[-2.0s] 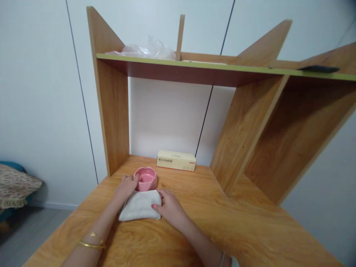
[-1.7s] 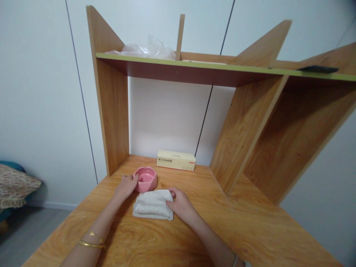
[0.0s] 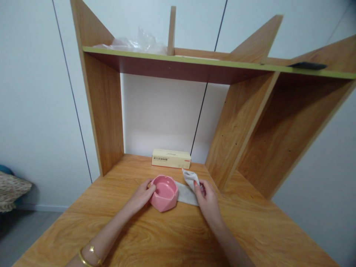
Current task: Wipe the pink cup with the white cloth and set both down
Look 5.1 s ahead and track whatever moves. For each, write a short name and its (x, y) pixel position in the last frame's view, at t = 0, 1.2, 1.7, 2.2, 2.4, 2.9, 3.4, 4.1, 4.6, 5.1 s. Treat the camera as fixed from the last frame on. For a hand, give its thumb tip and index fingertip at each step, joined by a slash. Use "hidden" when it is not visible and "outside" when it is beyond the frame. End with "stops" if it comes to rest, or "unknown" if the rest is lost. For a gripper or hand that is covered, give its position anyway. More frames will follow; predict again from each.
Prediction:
pink faceted cup: (164, 193) (174, 202) (175, 196) (178, 202) (176, 202) (176, 195) (176, 201) (174, 198) (175, 196) (176, 200)
white cloth: (189, 188) (185, 199) (185, 201) (186, 199) (186, 202) (187, 200) (186, 203) (185, 204) (184, 204) (186, 201)
left hand: (157, 187)/(159, 183) (174, 203)/(174, 182) (179, 209)/(170, 183) (176, 214)/(176, 184) (176, 212)/(177, 183) (176, 210)/(171, 182) (176, 214)/(177, 184) (176, 213)/(172, 181) (175, 211)/(172, 180) (174, 215)/(177, 182)
right hand: (195, 184)/(193, 184) (184, 194)/(184, 183) (187, 192)/(192, 180) (187, 192)/(194, 173) (187, 193)/(192, 176) (189, 191)/(195, 176) (188, 193)/(193, 175) (188, 194)/(193, 176) (180, 199)/(189, 178) (188, 194)/(193, 175)

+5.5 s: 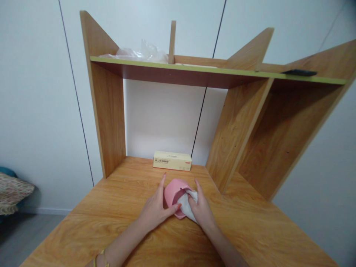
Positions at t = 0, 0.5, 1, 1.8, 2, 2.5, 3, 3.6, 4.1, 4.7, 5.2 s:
left hand: (178, 208)/(167, 178) (174, 212)/(169, 181) (176, 217)/(176, 184) (176, 210)/(169, 180) (176, 213)/(172, 182) (171, 209)/(170, 183) (173, 210)/(173, 181) (171, 205)/(168, 180) (171, 201)/(169, 179) (177, 202)/(174, 206) (175, 200)/(174, 205)

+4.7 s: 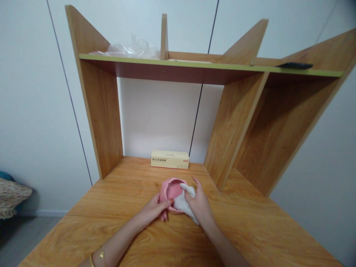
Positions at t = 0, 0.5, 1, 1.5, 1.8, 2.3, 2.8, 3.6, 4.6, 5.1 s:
pink faceted cup: (174, 195) (174, 199) (175, 192) (172, 194) (169, 198) (173, 194) (173, 194) (175, 193) (154, 180) (152, 177)
white cloth: (185, 202) (187, 202) (186, 203) (184, 202) (183, 201) (183, 203) (182, 203) (185, 204) (187, 200) (168, 217)
left hand: (174, 201)/(171, 205) (172, 199)/(171, 203) (172, 194)/(168, 188) (170, 200)/(167, 182) (166, 204)/(168, 182) (168, 192)/(162, 177) unknown
right hand: (189, 192)/(193, 178) (187, 195)/(192, 177) (189, 195)/(192, 181) (186, 192)/(192, 178) (187, 192)/(192, 174) (187, 193)/(191, 177) (184, 192)/(188, 175) (188, 192)/(192, 178) (190, 189)/(192, 184) (168, 188)/(169, 185)

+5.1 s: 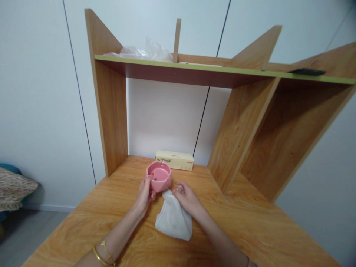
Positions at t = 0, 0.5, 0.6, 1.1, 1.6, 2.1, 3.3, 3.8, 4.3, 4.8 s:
pink faceted cup: (159, 177) (173, 174) (185, 168) (205, 187) stops
white cloth: (174, 217) (174, 216) (174, 216) (174, 216) (174, 216) (175, 209) (203, 223) (187, 227) (187, 225) (186, 221)
right hand: (174, 189)/(174, 185) (185, 173)/(180, 166) (196, 172)/(191, 164) (217, 187)/(213, 180) (211, 183)/(211, 182) (165, 236)/(164, 231) (232, 235)/(234, 223) unknown

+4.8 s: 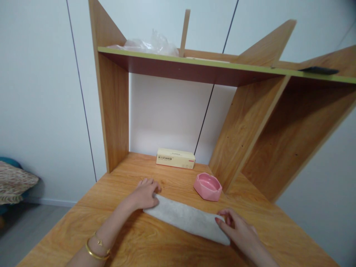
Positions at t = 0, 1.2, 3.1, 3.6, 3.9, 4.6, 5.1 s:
white cloth: (187, 219) (193, 214) (211, 210) stops
left hand: (155, 200)/(160, 194) (185, 218)/(186, 208) (161, 193)/(162, 197) (160, 195)/(162, 198) (161, 196)/(163, 200) (161, 196)/(166, 197) (164, 207)/(173, 193)
right hand: (219, 218)/(222, 220) (203, 191)/(204, 183) (221, 212)/(233, 225) (218, 185)/(214, 185) (213, 185)/(210, 185) (176, 206)/(169, 197) (172, 217)/(170, 200)

